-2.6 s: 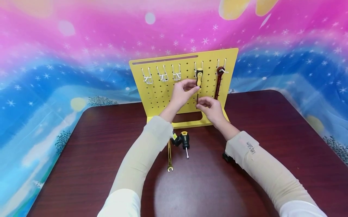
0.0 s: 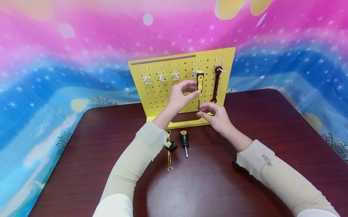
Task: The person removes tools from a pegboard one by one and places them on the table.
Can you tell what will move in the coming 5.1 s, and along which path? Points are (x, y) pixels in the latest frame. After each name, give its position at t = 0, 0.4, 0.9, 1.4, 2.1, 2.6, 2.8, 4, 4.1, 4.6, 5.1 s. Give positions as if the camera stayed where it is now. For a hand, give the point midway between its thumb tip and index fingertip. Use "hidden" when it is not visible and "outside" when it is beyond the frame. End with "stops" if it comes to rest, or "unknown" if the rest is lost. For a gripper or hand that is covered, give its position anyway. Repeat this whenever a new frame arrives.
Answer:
long yellow and black screwdriver: (200, 93) (201, 101) (201, 109) (201, 119) (200, 129) (200, 136) (200, 138) (199, 142) (198, 144) stops
left hand: (201, 87) (202, 92) (201, 99) (201, 107) (199, 114) (199, 122) (199, 125) (198, 130) (199, 131) stops
right hand: (200, 111) (201, 117) (203, 126) (205, 136) (205, 146) (206, 153) (206, 155) (206, 157) (205, 156) (206, 144) (204, 139)

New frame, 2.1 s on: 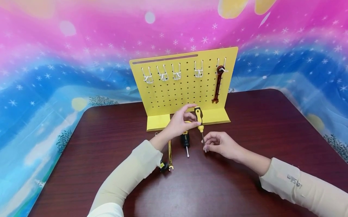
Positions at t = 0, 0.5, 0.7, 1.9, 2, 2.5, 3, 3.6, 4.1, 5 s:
long yellow and black screwdriver: (201, 129) (202, 136) (201, 139) (201, 142) (200, 144) stops
left hand: (201, 114) (201, 122) (200, 125) (199, 130) (200, 131) (200, 134) (199, 133) (197, 128) (201, 105) (215, 84)
right hand: (206, 147) (208, 154) (208, 156) (207, 158) (206, 157) (208, 144) (205, 139) (213, 131) (226, 111) (224, 99)

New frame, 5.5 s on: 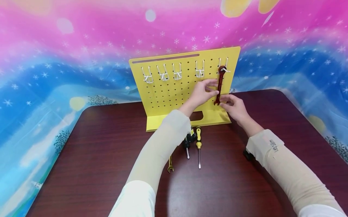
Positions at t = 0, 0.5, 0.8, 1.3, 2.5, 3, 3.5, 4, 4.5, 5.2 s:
red combination wrench: (220, 86) (220, 89) (220, 90) (222, 92) (228, 93) (228, 98) (227, 103) (226, 111) (224, 122) (222, 136)
left hand: (221, 86) (222, 84) (222, 84) (224, 85) (230, 87) (231, 92) (230, 98) (227, 105) (225, 106) (222, 117)
right hand: (222, 100) (221, 105) (222, 106) (222, 109) (227, 112) (228, 118) (228, 124) (228, 124) (228, 133) (227, 145)

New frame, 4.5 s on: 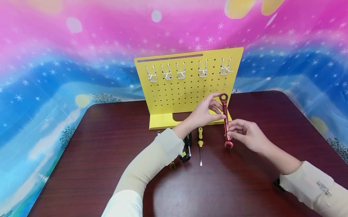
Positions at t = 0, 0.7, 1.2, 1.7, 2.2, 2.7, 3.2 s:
red combination wrench: (226, 121) (224, 135) (224, 140) (223, 143) (223, 149) stops
left hand: (227, 105) (224, 117) (223, 123) (221, 126) (218, 130) stops
right hand: (229, 132) (229, 144) (228, 150) (228, 154) stops

